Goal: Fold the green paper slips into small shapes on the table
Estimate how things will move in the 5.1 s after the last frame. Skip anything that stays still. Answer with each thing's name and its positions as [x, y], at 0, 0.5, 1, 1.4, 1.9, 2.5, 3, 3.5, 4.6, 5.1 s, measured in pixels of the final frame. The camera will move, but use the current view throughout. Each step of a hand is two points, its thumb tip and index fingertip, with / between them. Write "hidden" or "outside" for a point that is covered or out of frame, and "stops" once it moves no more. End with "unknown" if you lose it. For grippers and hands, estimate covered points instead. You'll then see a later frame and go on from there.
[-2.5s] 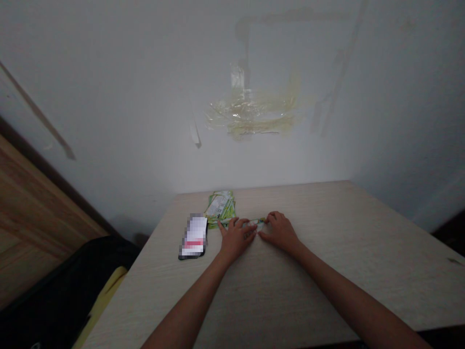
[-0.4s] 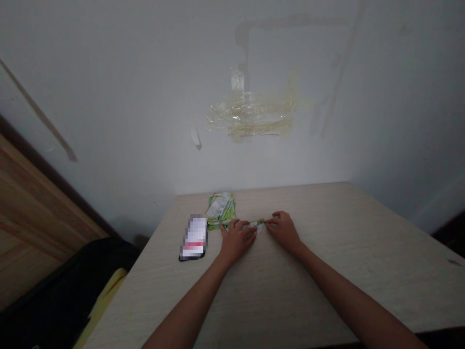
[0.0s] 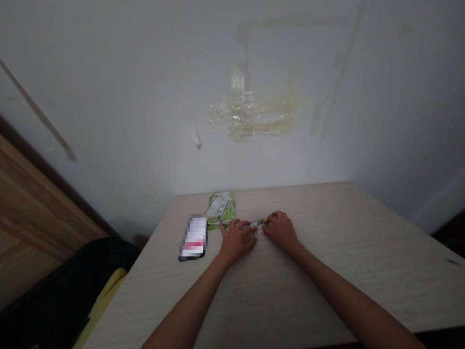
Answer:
right hand: [265, 226]/[267, 223] [262, 233]/[266, 223] [261, 234]/[265, 222] [262, 233]/[259, 229] [261, 233]/[255, 228] [262, 234]/[258, 233] [258, 237]/[260, 236] [259, 236]/[260, 235] [262, 233]/[255, 228] [261, 233]/[254, 228]

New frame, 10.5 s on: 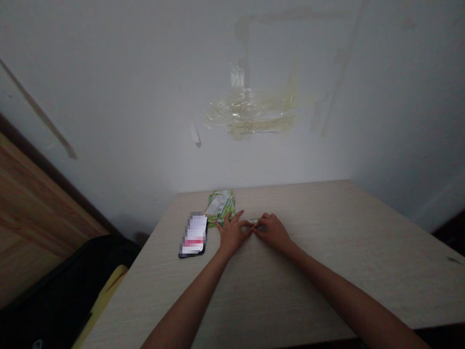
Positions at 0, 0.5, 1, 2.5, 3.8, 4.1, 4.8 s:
left hand: [253, 228]/[252, 225] [253, 229]/[252, 225] [251, 230]/[253, 224] [250, 236]/[251, 227] [248, 235]/[252, 227] [250, 238]/[255, 230] [255, 243]/[260, 232]
right hand: [255, 230]/[256, 229] [259, 232]/[256, 227] [258, 233]/[254, 228] [258, 232]/[255, 230] [261, 232]/[257, 230] [262, 230]/[258, 227] [263, 224]/[260, 223]

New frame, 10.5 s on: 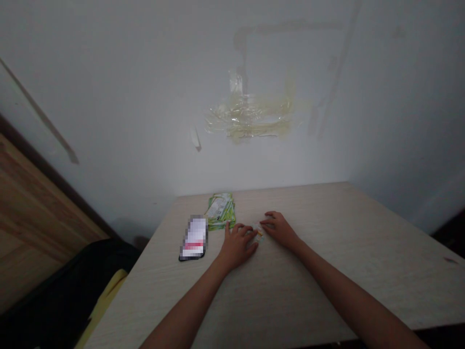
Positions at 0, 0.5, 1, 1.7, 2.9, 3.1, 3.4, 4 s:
left hand: [257, 244]/[260, 232] [254, 242]/[257, 231] [253, 241]/[255, 235] [253, 242]/[255, 235] [254, 241]/[255, 236] [254, 239]/[255, 236] [253, 237]/[254, 236] [253, 235]/[252, 234]
right hand: [263, 226]/[260, 223] [262, 234]/[259, 230] [265, 234]/[256, 234] [262, 239]/[254, 236] [260, 238]/[255, 236] [260, 237]/[256, 236] [259, 238]/[256, 235] [257, 232]/[257, 232]

